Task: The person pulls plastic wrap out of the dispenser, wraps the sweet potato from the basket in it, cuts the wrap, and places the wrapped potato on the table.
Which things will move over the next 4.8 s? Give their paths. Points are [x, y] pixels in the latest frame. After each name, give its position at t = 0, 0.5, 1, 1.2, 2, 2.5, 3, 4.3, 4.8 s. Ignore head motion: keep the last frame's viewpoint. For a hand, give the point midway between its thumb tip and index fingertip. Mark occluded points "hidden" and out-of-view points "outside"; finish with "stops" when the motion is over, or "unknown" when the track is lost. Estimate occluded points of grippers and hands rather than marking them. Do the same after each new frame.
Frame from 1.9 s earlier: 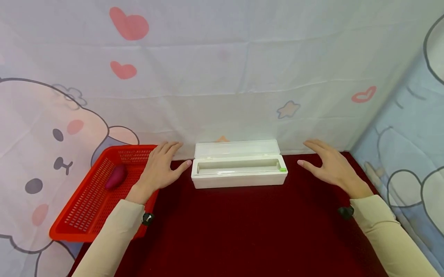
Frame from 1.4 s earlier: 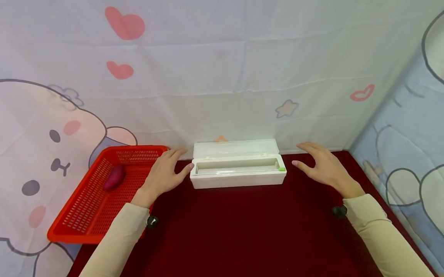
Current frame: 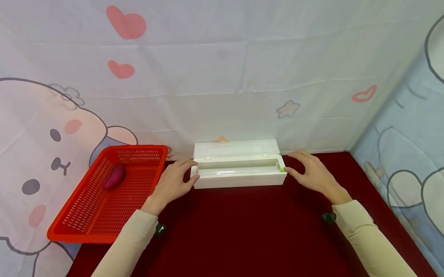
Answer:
right hand: [281, 161] [279, 162] [274, 164] [273, 164] [271, 167] [271, 167] [271, 167] [274, 164] [274, 164]

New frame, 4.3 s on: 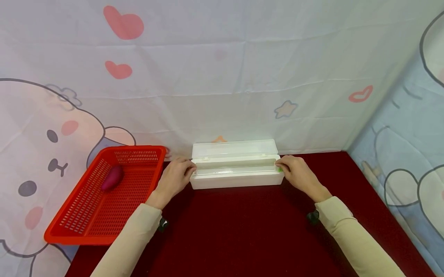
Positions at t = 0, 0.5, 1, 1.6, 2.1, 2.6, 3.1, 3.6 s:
clear plastic wrap sheet: [236, 168] [236, 168] [236, 166] [236, 164] [237, 163] [236, 160] [236, 158] [237, 156]
left hand: [196, 167] [195, 165] [194, 163] [193, 159] [191, 155] [190, 149] [189, 145] [189, 143]
right hand: [272, 164] [273, 163] [274, 160] [275, 156] [275, 153] [276, 146] [277, 142] [278, 139]

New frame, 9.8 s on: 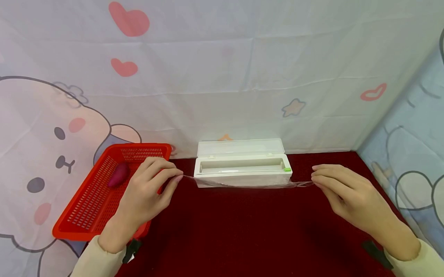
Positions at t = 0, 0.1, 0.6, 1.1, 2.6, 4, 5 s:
clear plastic wrap sheet: [244, 179] [245, 181] [247, 190] [247, 196] [244, 209] [243, 213] [243, 213]
left hand: [183, 174] [183, 177] [184, 190] [187, 202] [194, 219] [198, 226] [197, 233]
right hand: [309, 180] [309, 183] [312, 202] [309, 214] [298, 225] [289, 232] [286, 238]

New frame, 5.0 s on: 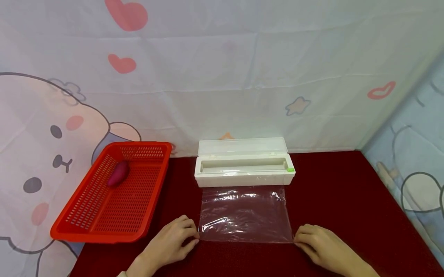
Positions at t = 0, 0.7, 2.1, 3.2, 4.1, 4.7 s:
left hand: [198, 234] [196, 236] [193, 219] [172, 192] [152, 173] [146, 165]

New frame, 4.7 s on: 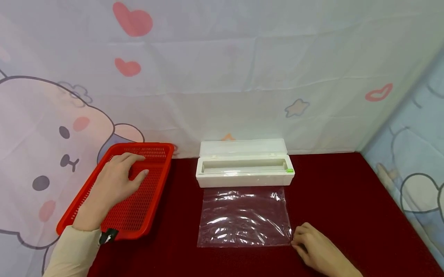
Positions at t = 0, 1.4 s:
left hand: [149, 164] [140, 148]

